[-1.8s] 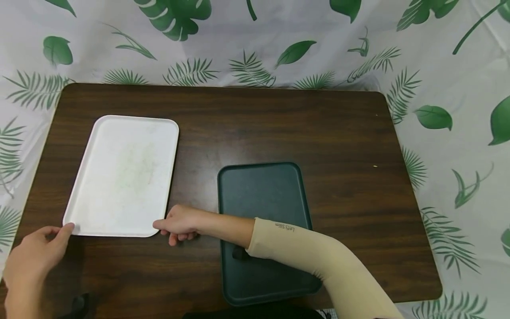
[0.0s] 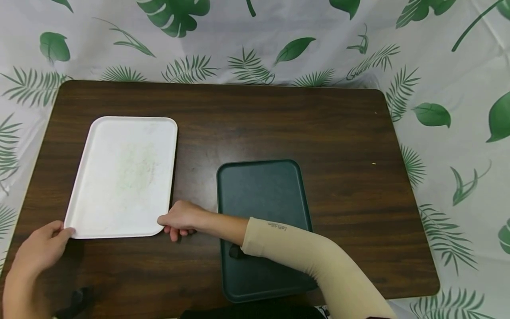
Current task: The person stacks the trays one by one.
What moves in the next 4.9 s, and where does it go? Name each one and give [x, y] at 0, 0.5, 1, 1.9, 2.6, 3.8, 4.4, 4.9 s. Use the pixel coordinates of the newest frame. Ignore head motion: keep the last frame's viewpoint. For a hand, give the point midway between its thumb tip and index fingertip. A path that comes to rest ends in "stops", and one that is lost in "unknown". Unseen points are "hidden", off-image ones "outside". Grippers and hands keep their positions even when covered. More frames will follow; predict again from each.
white plastic tray: [124, 175] [126, 177] [127, 172] [179, 163] [225, 176] [260, 217] [265, 222] [265, 221]
left hand: [71, 228] [76, 233] [76, 235] [130, 225] [186, 236] [219, 291] [225, 295] [226, 295]
right hand: [169, 229] [173, 230] [178, 228] [234, 227] [286, 242] [323, 276] [327, 280] [327, 278]

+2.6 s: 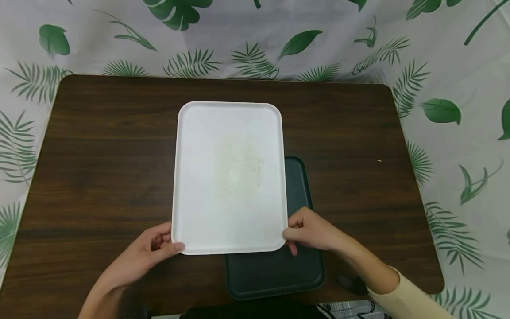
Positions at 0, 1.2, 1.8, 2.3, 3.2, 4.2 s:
white plastic tray: [229, 175] [264, 216] [269, 221] [269, 220] stops
left hand: [189, 234] [223, 290] [229, 293] stops
right hand: [291, 241] [328, 275] [332, 279] stops

